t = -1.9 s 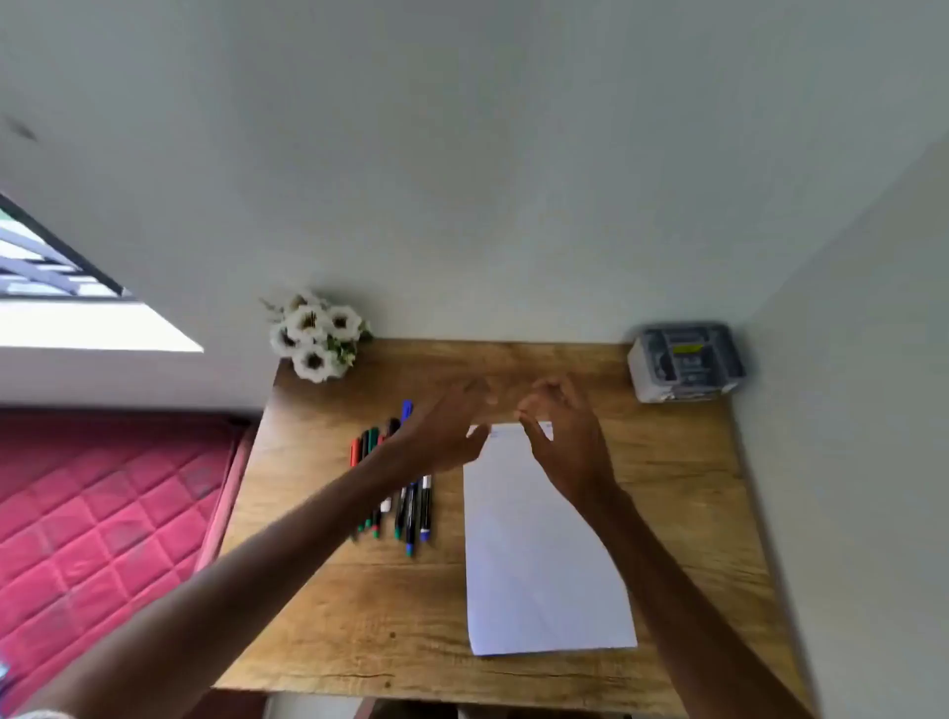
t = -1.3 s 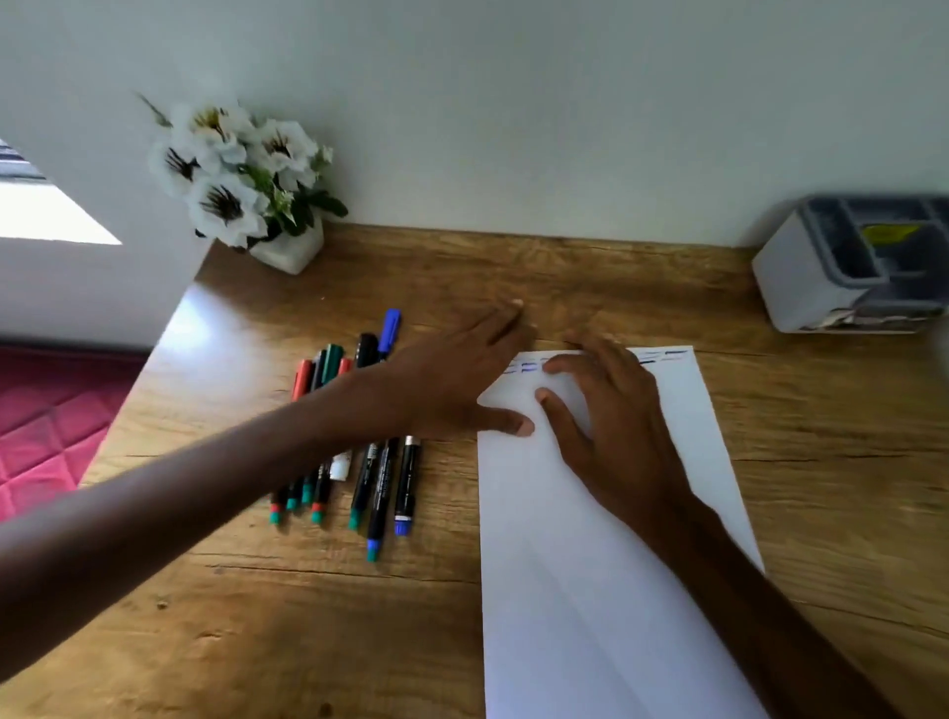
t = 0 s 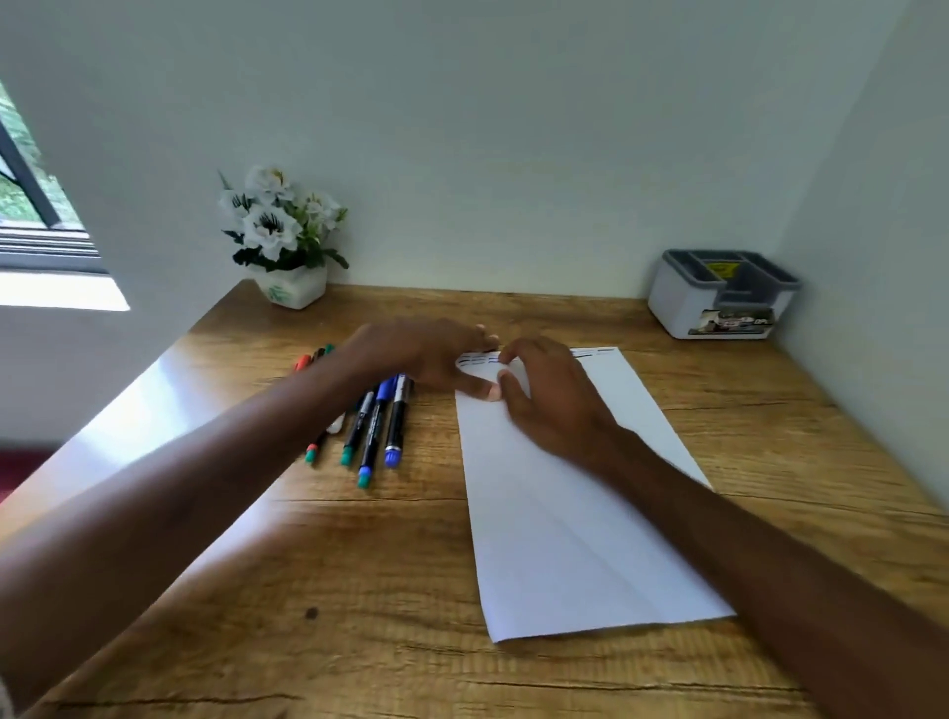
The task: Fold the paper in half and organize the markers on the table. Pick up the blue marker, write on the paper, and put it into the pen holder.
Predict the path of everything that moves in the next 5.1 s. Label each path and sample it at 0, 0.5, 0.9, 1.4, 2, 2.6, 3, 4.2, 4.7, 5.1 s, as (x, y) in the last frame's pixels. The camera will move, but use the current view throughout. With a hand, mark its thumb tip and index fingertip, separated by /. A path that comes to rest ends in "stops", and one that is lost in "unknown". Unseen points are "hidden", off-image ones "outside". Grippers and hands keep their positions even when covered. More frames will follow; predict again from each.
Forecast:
white paper sheet: (566, 471) (546, 483) (538, 472) (536, 471) (578, 485) stops
thick blue permanent marker: (397, 418) (397, 418) (397, 418) (397, 418) (397, 418) (418, 436) (415, 417) (515, 345) (500, 369) (495, 392)
thick blue marker cap: (407, 371) (407, 371) (407, 371) (407, 371) (407, 371) hidden hidden (456, 363) (436, 380) (445, 384)
left hand: (499, 390)/(498, 334) (473, 385)/(473, 354) (442, 364)/(447, 361) (371, 334)/(385, 338) (392, 362)/(404, 342) (365, 322)/(367, 344) (374, 330)/(386, 326) (495, 462)/(457, 475) (449, 382)/(459, 376) (452, 389)/(457, 364)
right hand: (506, 372)/(505, 360) (484, 378)/(484, 366) (470, 377)/(464, 368) (438, 379)/(432, 364) (458, 390)/(456, 375) (455, 411)/(413, 403) (446, 398)/(413, 389) (486, 341)/(483, 346) (491, 385)/(485, 361) (469, 393)/(464, 392)

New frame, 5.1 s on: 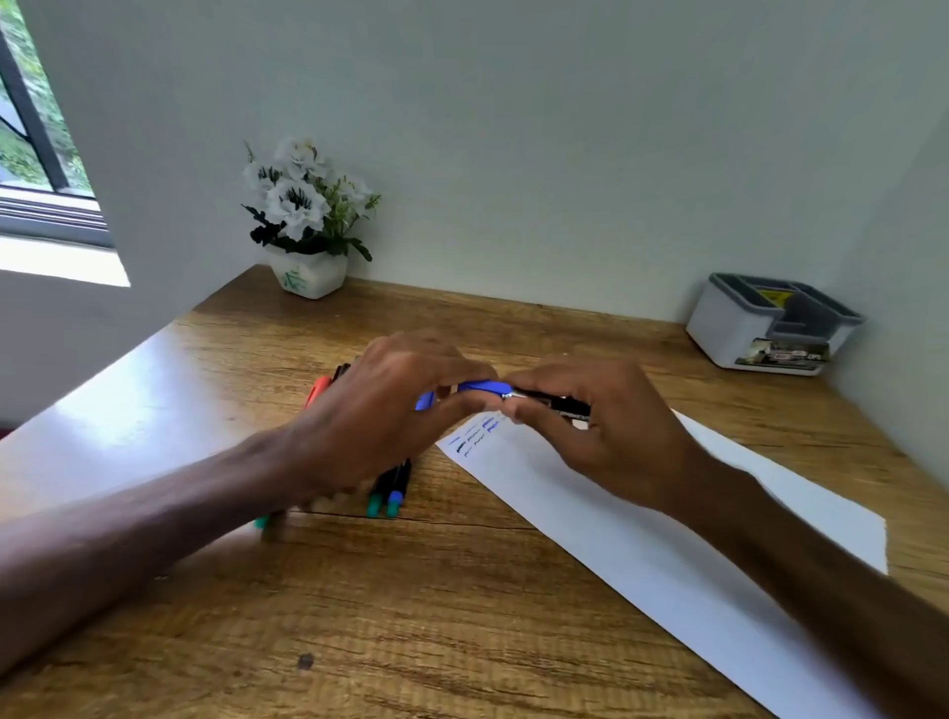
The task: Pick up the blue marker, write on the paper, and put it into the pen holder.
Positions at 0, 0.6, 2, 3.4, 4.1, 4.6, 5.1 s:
thick blue permanent marker: (546, 402) (578, 400) (611, 377) (601, 467) (602, 473) (603, 467) (601, 464)
thick blue marker cap: (483, 388) (530, 384) (503, 403) (516, 412) (524, 414) stops
left hand: (496, 393)/(498, 368) (525, 395)/(531, 366) (528, 408)/(523, 387) (525, 421)/(520, 399) (525, 422)/(527, 387) stops
right hand: (511, 401)/(502, 400) (548, 397)/(544, 375) (572, 362)/(557, 363) (517, 495)/(520, 500) (508, 506)/(516, 509) (513, 500)/(517, 501) (515, 493)/(516, 497)

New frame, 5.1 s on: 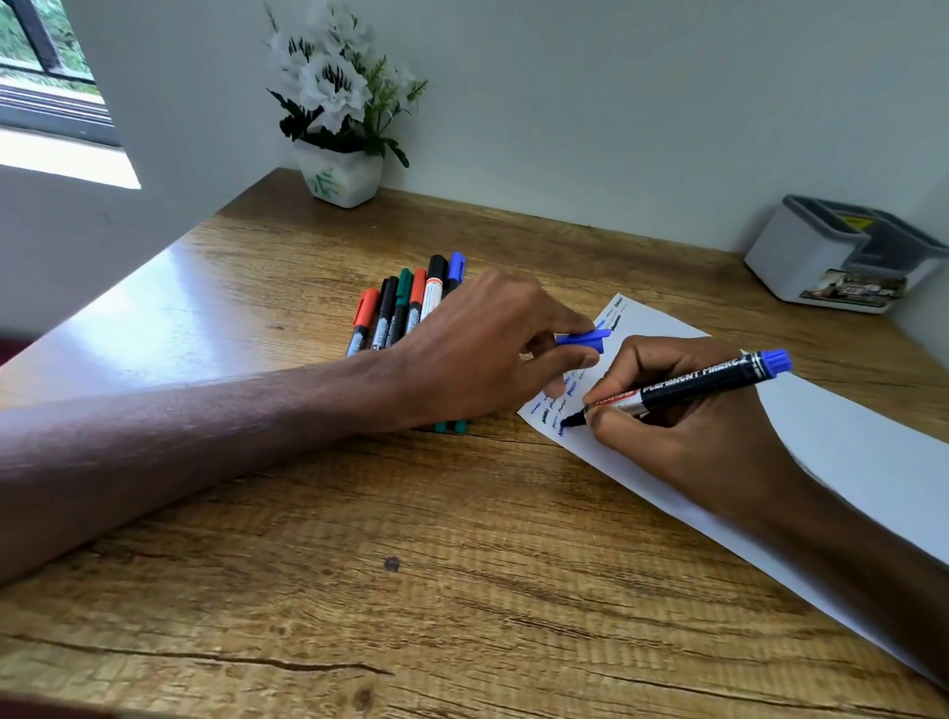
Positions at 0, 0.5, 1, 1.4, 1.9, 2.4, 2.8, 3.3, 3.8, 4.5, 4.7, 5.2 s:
thick blue permanent marker: (676, 390) (677, 386) (677, 379) (741, 345) (758, 316) (738, 297) (714, 307) (717, 326) (726, 312) (714, 268) (859, 208) outside
thick blue marker cap: (583, 341) (583, 341) (584, 341) (584, 340) (590, 292) (593, 301) (597, 305) (598, 326) (591, 306) (703, 205) (914, 136) outside
left hand: (598, 347)/(598, 312) (600, 346)/(599, 311) (599, 345)/(601, 313) (599, 343)/(597, 315) (608, 299)/(599, 257) (601, 312)/(601, 270) (602, 309)/(614, 281) (611, 334)/(619, 319) (618, 315)/(629, 311) (635, 270)/(624, 236) (685, 340)/(673, 302) (671, 345)/(684, 316)
right hand: (587, 415)/(591, 419) (588, 406)/(592, 412) (589, 397)/(593, 406) (647, 350)/(659, 368) (676, 306)/(673, 300) (661, 306)/(648, 292) (677, 295)/(658, 297) (677, 325)/(661, 318) (669, 313)/(664, 297) (714, 279)/(717, 244) (844, 208)/(877, 179) (938, 152)/outside

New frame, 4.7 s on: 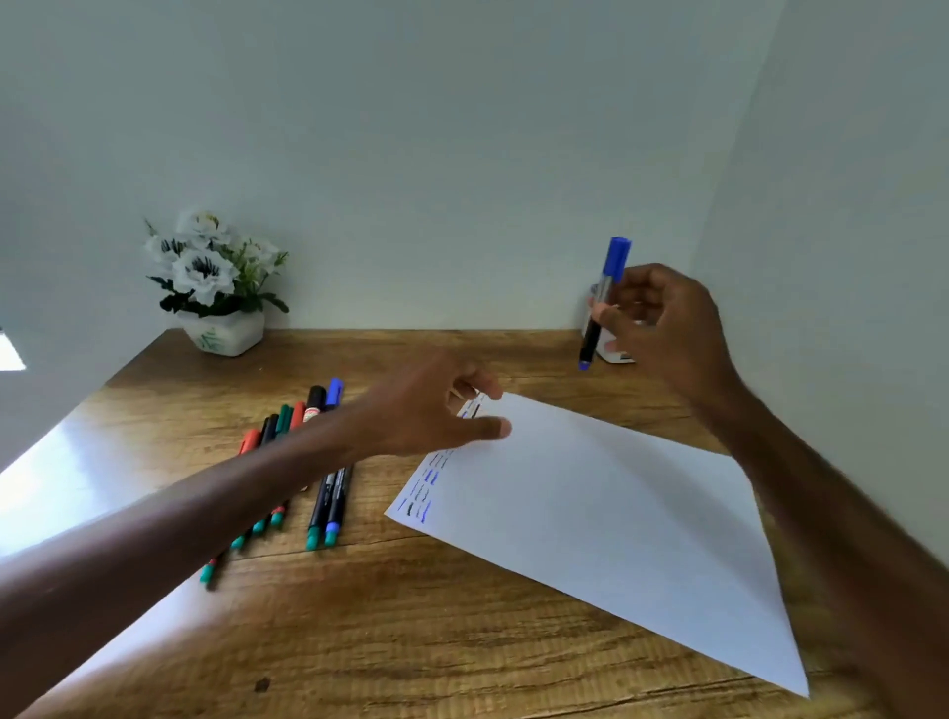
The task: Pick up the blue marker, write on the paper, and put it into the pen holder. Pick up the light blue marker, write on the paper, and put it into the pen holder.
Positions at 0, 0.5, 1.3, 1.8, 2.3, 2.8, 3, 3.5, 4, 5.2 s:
thick blue permanent marker: (602, 305) (656, 244) (632, 298) stops
thin blue marker with teal end: (340, 497) (340, 497) (340, 497) (340, 497) (345, 490) (364, 454) (432, 371) (492, 390) (476, 405) (477, 407)
thick blue marker cap: (615, 258) (677, 210) (640, 280) stops
slim blue marker cap: hidden hidden hidden (353, 437) (354, 418) (388, 415) (401, 414) (435, 411) (416, 416) (410, 409)
left hand: (508, 423)/(500, 393) (516, 422)/(527, 395) (515, 422)/(531, 395) (404, 376)/(423, 375) (334, 378)/(354, 377) (371, 396)/(392, 390) (395, 417)/(409, 402) (444, 483)/(435, 478) (426, 420)/(432, 422) (409, 410)/(402, 417)
right hand: (593, 307)/(608, 284) (654, 255)/(683, 187) (616, 292)/(649, 243) (440, 399)/(424, 400) (373, 469)/(334, 465) (382, 448)/(357, 446) (432, 389)/(432, 371) (467, 387)/(481, 389) (478, 407)/(464, 391) (499, 388)/(479, 395)

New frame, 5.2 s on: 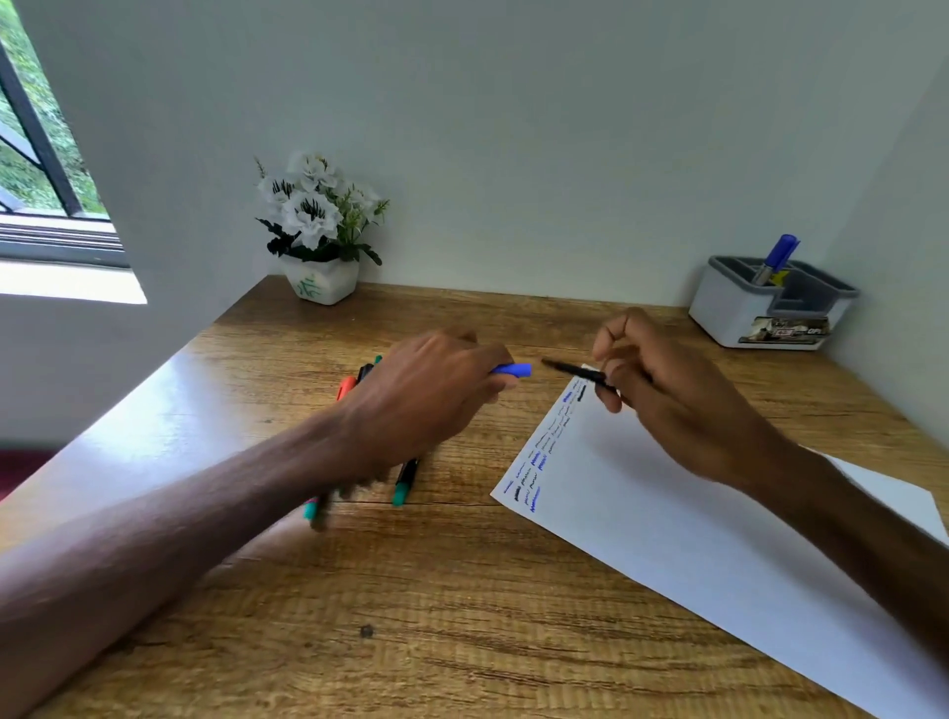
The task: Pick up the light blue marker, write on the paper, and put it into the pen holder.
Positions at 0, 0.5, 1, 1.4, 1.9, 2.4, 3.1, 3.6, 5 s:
thin blue marker with teal end: (590, 375) (635, 376) (651, 399) (646, 452) (639, 466) (638, 463) (640, 456) (643, 451) (676, 411)
slim blue marker cap: (512, 371) (536, 383) (533, 380) (536, 388) stops
left hand: (515, 371)/(502, 379) (536, 392)/(537, 413) (531, 393)/(520, 424) (534, 398)/(526, 429) (534, 398)/(525, 431) (534, 398)/(523, 430) (534, 401)/(526, 432) (534, 401)/(523, 435) (535, 401)/(553, 396)
right hand: (613, 357)/(591, 364) (598, 352)/(588, 378) (581, 410)/(569, 413) (563, 483)/(571, 489) (561, 497)/(564, 505) (560, 492)/(561, 500) (557, 486)/(566, 492) (564, 476)/(576, 486) (622, 397)/(594, 388)

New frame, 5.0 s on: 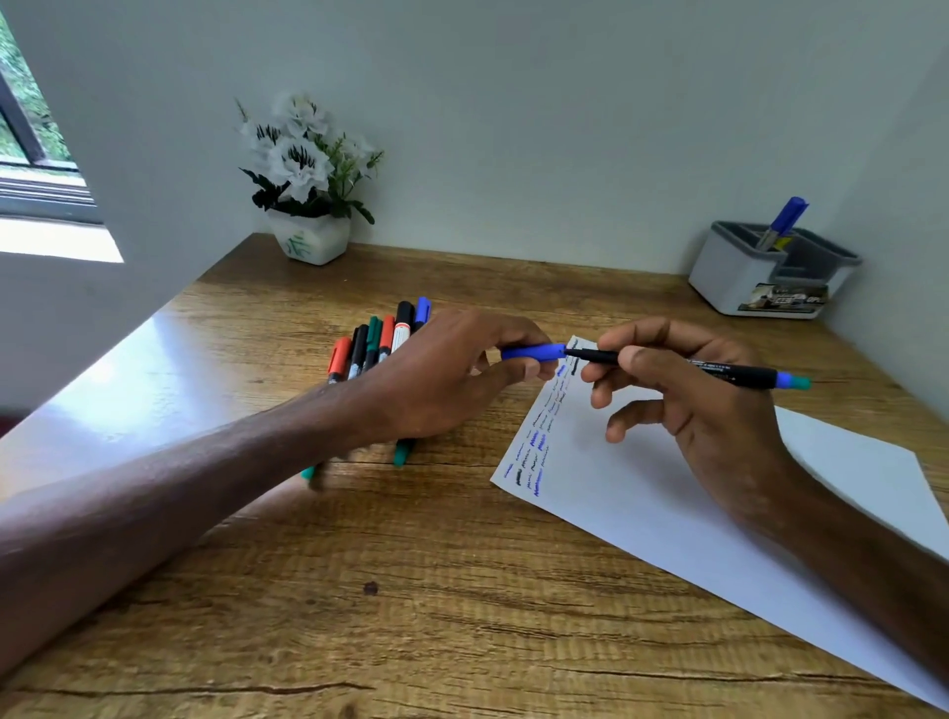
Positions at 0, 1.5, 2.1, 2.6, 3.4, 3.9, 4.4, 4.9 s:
thin blue marker with teal end: (690, 368) (654, 342) (592, 325) (777, 222) (859, 186) (805, 215) (776, 236) hidden
slim blue marker cap: (534, 353) (556, 348) (559, 273) (824, 164) (907, 149) (842, 186) (786, 228) hidden
left hand: (538, 362)/(556, 358) (561, 359)/(575, 356) (538, 311)/(554, 288) (570, 400)/(594, 378) (568, 393)/(595, 376) (570, 394)/(597, 375) (570, 390)/(597, 372) (557, 376)/(583, 361)
right hand: (629, 357)/(600, 348) (616, 348)/(601, 332) (607, 360)/(601, 347) (740, 260)/(858, 141) (815, 217)/outside (806, 220)/(838, 195) (803, 221)/(809, 210) (730, 224)/(735, 218)

